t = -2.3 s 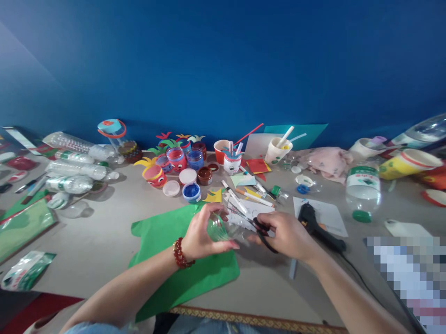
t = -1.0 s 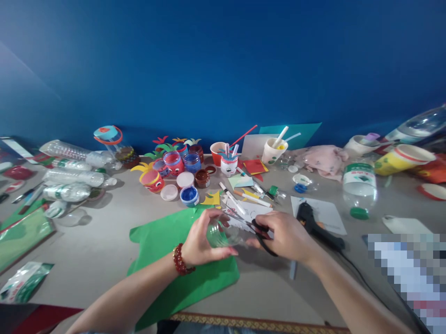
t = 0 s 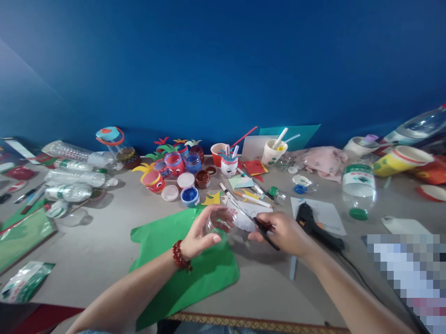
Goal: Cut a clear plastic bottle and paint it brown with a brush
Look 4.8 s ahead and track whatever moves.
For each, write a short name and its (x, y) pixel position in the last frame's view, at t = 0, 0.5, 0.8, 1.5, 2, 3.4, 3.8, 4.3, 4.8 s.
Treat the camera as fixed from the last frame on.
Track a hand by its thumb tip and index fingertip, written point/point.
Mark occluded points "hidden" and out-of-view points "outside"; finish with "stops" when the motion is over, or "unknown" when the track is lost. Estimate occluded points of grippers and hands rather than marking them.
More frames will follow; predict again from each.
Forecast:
clear plastic bottle bottom section: (223, 225) (223, 222) (225, 226) (215, 205) (217, 215) (214, 214) stops
black-handled scissors: (255, 222) (263, 219) (261, 228) (276, 217) (281, 214) (241, 200) (255, 198) (317, 188) (288, 192)
left hand: (220, 240)/(227, 210) (226, 229)/(226, 208) (239, 250)/(228, 214) (216, 213)/(213, 188) (222, 227)/(232, 203) (215, 207)/(220, 200) (234, 206)/(235, 205) unknown
right hand: (248, 234)/(264, 235) (247, 227)/(247, 217) (244, 229)/(243, 220) (254, 215)/(259, 211) (262, 211)/(262, 207) (233, 206)/(235, 203) (238, 203)/(240, 196) (300, 194)/(301, 191) (286, 198)/(287, 188)

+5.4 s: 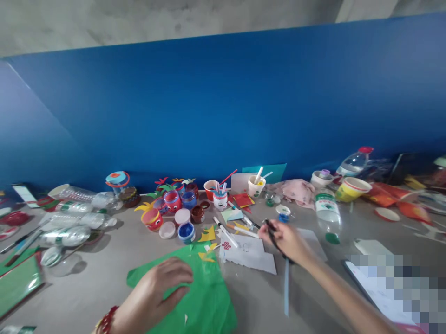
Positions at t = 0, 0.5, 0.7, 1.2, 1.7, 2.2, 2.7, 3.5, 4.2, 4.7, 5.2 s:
clear plastic bottle bottom section: (209, 249) (209, 249) (209, 249) (209, 249) (209, 249) (222, 250) (222, 255) stops
black-handled scissors: (270, 230) (224, 266) (225, 269) (264, 216) (258, 217) stops
left hand: (186, 287)/(195, 282) (237, 301)/(234, 250) (235, 301)/(231, 248) (203, 260)/(207, 239) (209, 291)/(205, 242) (219, 258)/(218, 241) (216, 258)/(222, 242) (220, 269)/(219, 239) (215, 257)/(215, 234) (216, 255)/(215, 238) (217, 258)/(215, 241)
right hand: (259, 233)/(264, 234) (219, 287)/(213, 276) (229, 290)/(216, 281) (266, 219)/(270, 222) (261, 217)/(263, 217) (232, 262)/(229, 231) (225, 284)/(223, 230) (227, 274)/(224, 230) (225, 267)/(221, 237) (226, 270)/(222, 236) (225, 272)/(223, 237)

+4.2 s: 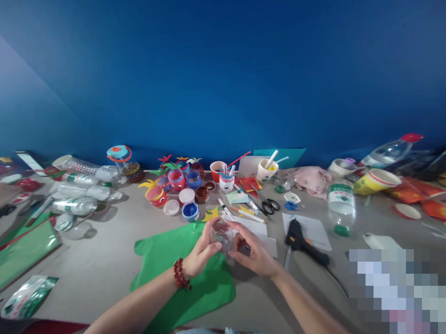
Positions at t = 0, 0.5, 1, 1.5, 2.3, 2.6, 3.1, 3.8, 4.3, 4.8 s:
left hand: (221, 243)/(220, 219) (222, 241)/(221, 223) (222, 244)/(221, 225) (218, 233)/(221, 225) (219, 233)/(222, 226) (219, 232)/(222, 226) (219, 233)/(222, 226) (219, 233)/(223, 227) stops

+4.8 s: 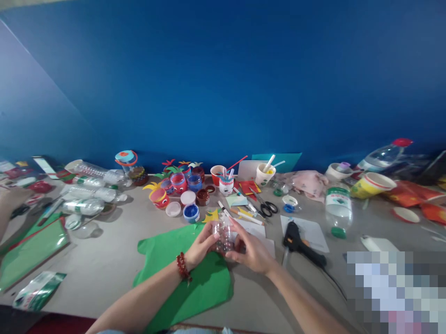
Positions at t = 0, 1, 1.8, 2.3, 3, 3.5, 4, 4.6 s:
left hand: (218, 235)/(221, 226) (219, 242)/(221, 220) stops

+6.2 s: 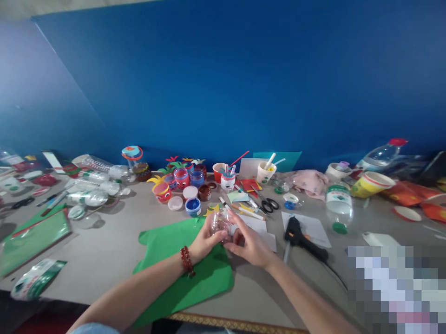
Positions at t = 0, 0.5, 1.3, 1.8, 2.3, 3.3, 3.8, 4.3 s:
red paintbrush: (238, 160) (238, 160) (238, 160) (238, 160) (238, 160) (234, 156) (230, 155) (226, 153)
left hand: (226, 231)/(223, 214) (229, 231)/(228, 209) (219, 224)/(222, 207) (218, 222)/(222, 208) (215, 219)/(221, 210) (218, 224)/(222, 210) (219, 227)/(222, 211) (221, 234)/(223, 214)
right hand: (226, 244)/(229, 210) (230, 239)/(234, 206) (228, 232)/(232, 204) (224, 234)/(225, 204) (230, 231)/(231, 203) (231, 155)/(232, 154) unknown

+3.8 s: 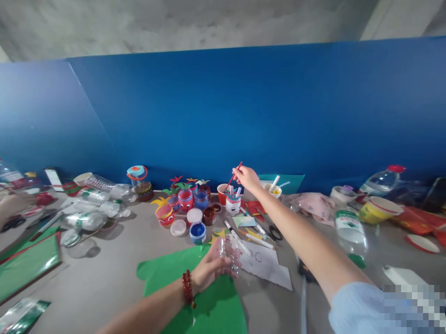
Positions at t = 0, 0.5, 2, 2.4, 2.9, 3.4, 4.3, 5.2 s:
red paintbrush: (236, 178) (231, 176) (227, 175) (227, 175) (227, 174) (227, 174) hidden (234, 174)
left hand: (230, 261)/(231, 241) (233, 270)/(233, 245) stops

